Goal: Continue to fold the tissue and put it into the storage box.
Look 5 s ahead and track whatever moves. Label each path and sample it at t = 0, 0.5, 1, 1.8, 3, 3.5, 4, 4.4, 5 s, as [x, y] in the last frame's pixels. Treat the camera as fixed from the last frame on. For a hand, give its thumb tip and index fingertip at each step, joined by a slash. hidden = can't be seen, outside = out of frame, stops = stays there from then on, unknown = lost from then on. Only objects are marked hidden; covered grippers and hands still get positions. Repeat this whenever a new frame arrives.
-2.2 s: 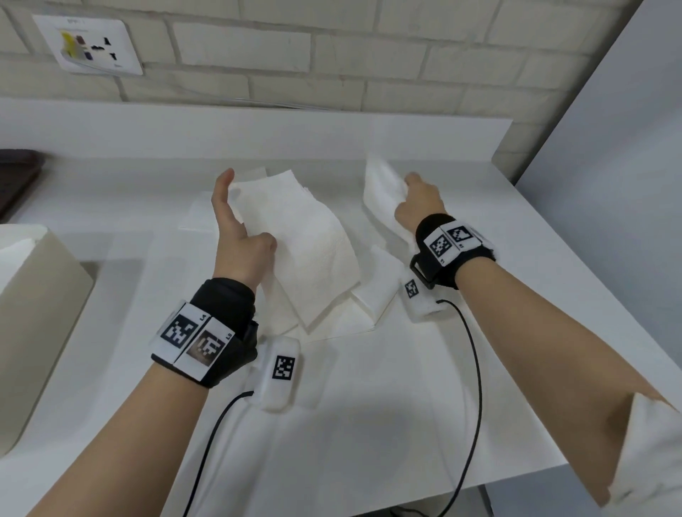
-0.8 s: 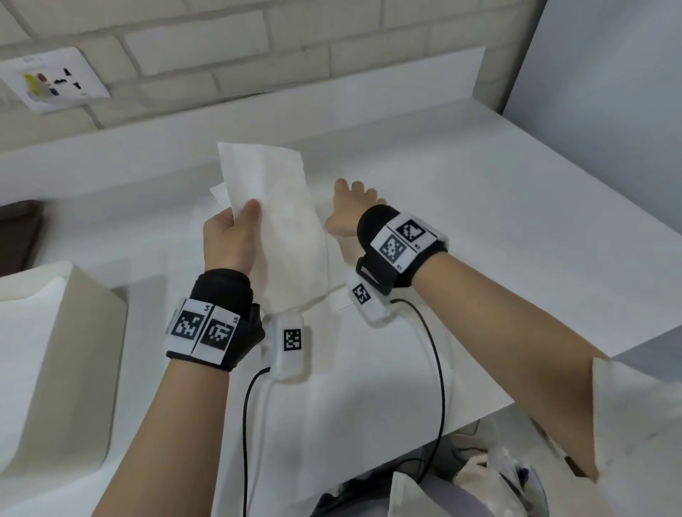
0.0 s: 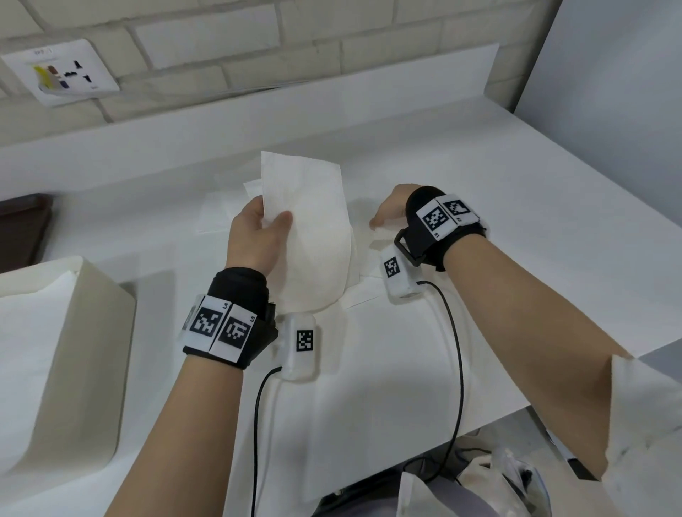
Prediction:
stack of white folded tissues: [309, 230] [310, 238] [284, 212] [305, 196] [371, 184] [389, 139] [381, 150] [380, 167] [386, 205]
white folded tissue: [370, 256] [377, 217] [352, 169] [305, 190] hidden hidden hidden hidden hidden
left hand: [285, 212]/[285, 195] [273, 217]/[295, 201] [262, 220]/[283, 186] [299, 173]/[271, 141] [360, 183]/[341, 156] [364, 152]/[358, 129] [364, 171]/[352, 143] [353, 144]/[297, 89] [365, 212]/[362, 184]
right hand: [377, 221]/[395, 212] [389, 176]/[374, 176] [376, 141]/[364, 130] [314, 171]/[331, 156] [397, 177]/[398, 166] [417, 137]/[426, 126] [407, 164]/[405, 148] [414, 150]/[402, 138] [427, 198]/[408, 184]

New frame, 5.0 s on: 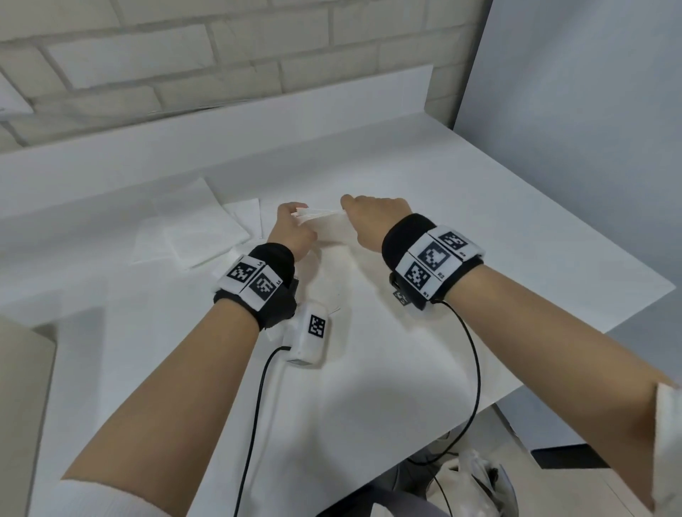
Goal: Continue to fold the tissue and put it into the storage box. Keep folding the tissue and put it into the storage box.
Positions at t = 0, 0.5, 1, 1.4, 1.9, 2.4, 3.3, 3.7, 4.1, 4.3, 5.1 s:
stack of white folded tissues: [328, 224] [336, 206] [347, 149] [338, 170] [273, 203] [166, 279] outside outside outside outside outside
left hand: [308, 232]/[305, 204] [326, 191]/[272, 183] [336, 176]/[308, 135] [319, 180]/[304, 152] [253, 212]/[244, 187] [114, 278]/[111, 250] outside outside outside outside outside
right hand: [366, 216]/[348, 203] [351, 182]/[347, 174] [363, 160]/[373, 141] [365, 167]/[369, 151] [294, 179]/[296, 158] [152, 203]/[137, 174] outside outside outside outside outside

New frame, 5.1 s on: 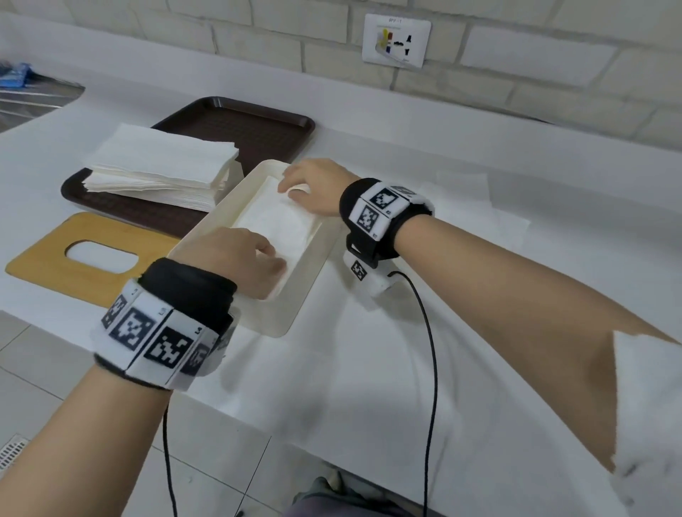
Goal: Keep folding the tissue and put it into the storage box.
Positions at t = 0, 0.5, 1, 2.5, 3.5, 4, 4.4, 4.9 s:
stack of white folded tissues: [273, 224] [259, 235] stops
stack of white folded tissues: hidden hidden [485, 326] [479, 257] [418, 255] [462, 265] [480, 322] [430, 239]
white folded tissue: [465, 209] [465, 209] [465, 209] hidden [499, 161] [470, 226] [470, 248] [524, 274]
left hand: [287, 255]/[277, 249] [455, 265]/[449, 258] [500, 302]/[498, 284] [456, 226]/[463, 221] [382, 234]/[391, 169] [456, 176]/[468, 201] [475, 216]/[489, 240] [428, 199]/[446, 213]
right hand: [288, 189]/[277, 188] [500, 254]/[497, 250] [514, 365]/[513, 321] [549, 218]/[539, 224] [547, 160]/[553, 153] [521, 210]/[527, 198] [490, 260]/[489, 230] [554, 273]/[561, 265]

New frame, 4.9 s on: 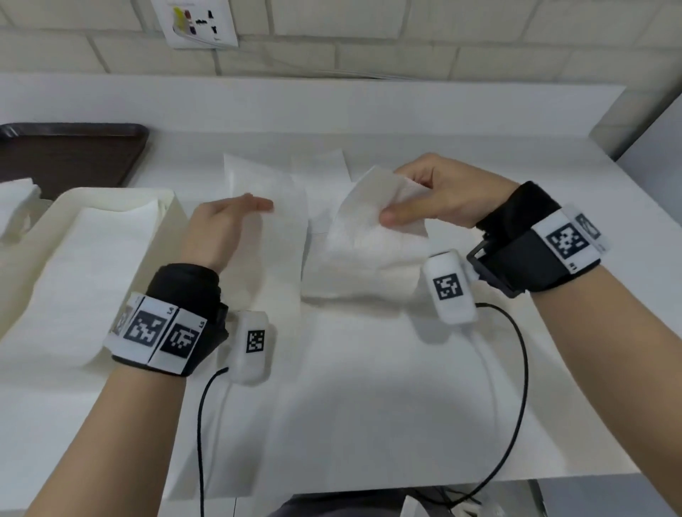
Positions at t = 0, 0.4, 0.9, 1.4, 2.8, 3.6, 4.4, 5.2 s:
stack of white folded tissues: [266, 229] [298, 256] [265, 277] [261, 288] [278, 278] [345, 230] [348, 167] [340, 159]
white folded tissue: [368, 235] [302, 249] [267, 276] [264, 288] [279, 276] hidden hidden hidden
white folded tissue: [322, 183] [318, 190] [316, 194] [323, 180] [342, 194] [347, 226] hidden hidden
left hand: [254, 188]/[279, 197] [283, 214]/[292, 219] [233, 235]/[221, 213] [229, 253]/[218, 222] [243, 251]/[221, 215] [332, 212]/[311, 187] [337, 195]/[312, 157] [324, 184]/[304, 143]
right hand: [375, 229]/[371, 221] [312, 169]/[325, 167] [320, 204]/[348, 182] [340, 195]/[349, 187] [359, 179]/[356, 170] [348, 239]/[364, 213] [368, 185]/[377, 168] [363, 173]/[369, 150]

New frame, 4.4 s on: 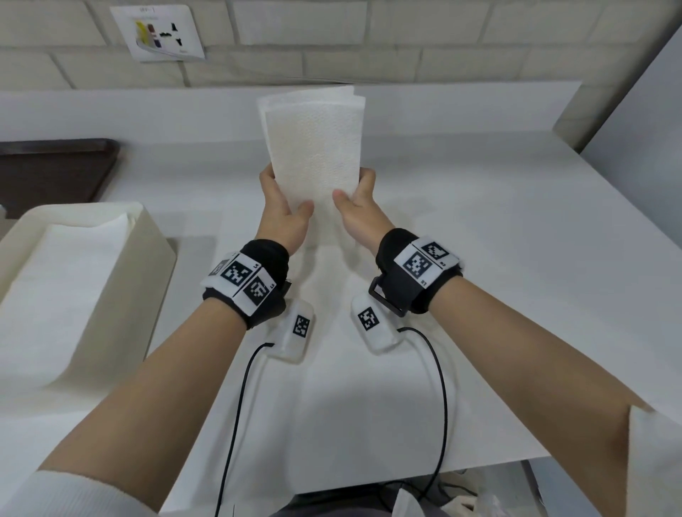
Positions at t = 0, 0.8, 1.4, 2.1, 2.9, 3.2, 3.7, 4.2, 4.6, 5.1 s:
stack of white folded tissues: [315, 171] [306, 164] [313, 181] [299, 209] [268, 178] [237, 192] [106, 237] [69, 295] [92, 290] [97, 269]
cream plastic storage box: [75, 304] [75, 304] [75, 304] [75, 304] [75, 304] [75, 304] [75, 304] [75, 304] [127, 303] [136, 271]
left hand: [308, 199]/[281, 163] [294, 189]/[271, 149] [280, 184]/[249, 134] [289, 224]/[271, 199] [263, 217]/[241, 186] [218, 207]/[196, 180] [80, 292]/[34, 224] [11, 348]/[12, 311] [51, 340]/[59, 304] [122, 316]/[131, 312]
right hand: [337, 188]/[346, 170] [331, 176]/[336, 154] [343, 160]/[327, 149] [337, 204]/[318, 192] [294, 186]/[297, 166] [254, 187]/[257, 169] [142, 167]/[102, 119] [104, 219]/[90, 234] [118, 232]/[112, 235] [106, 260]/[144, 248]

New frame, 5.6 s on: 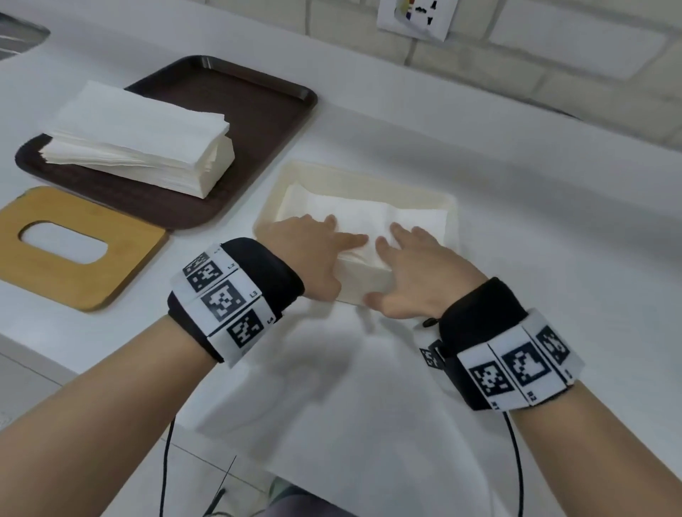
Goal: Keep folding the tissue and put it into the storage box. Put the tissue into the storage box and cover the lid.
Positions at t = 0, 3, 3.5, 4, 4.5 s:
stack of white folded tissues: [362, 226] hidden hidden [415, 241] [415, 241]
cream plastic storage box: [360, 232] [398, 251] stops
thick stack of white tissues: [136, 124] [142, 98] [135, 78] [286, 173] [317, 240]
left hand: [332, 278]/[370, 231] [69, 89]/[76, 88] [81, 62]/[82, 30] [267, 214]/[220, 156] [312, 275]/[288, 226]
right hand: [363, 296]/[372, 235] [158, 106]/[160, 98] [147, 86]/[192, 53] [306, 213]/[314, 183] [339, 269]/[358, 249]

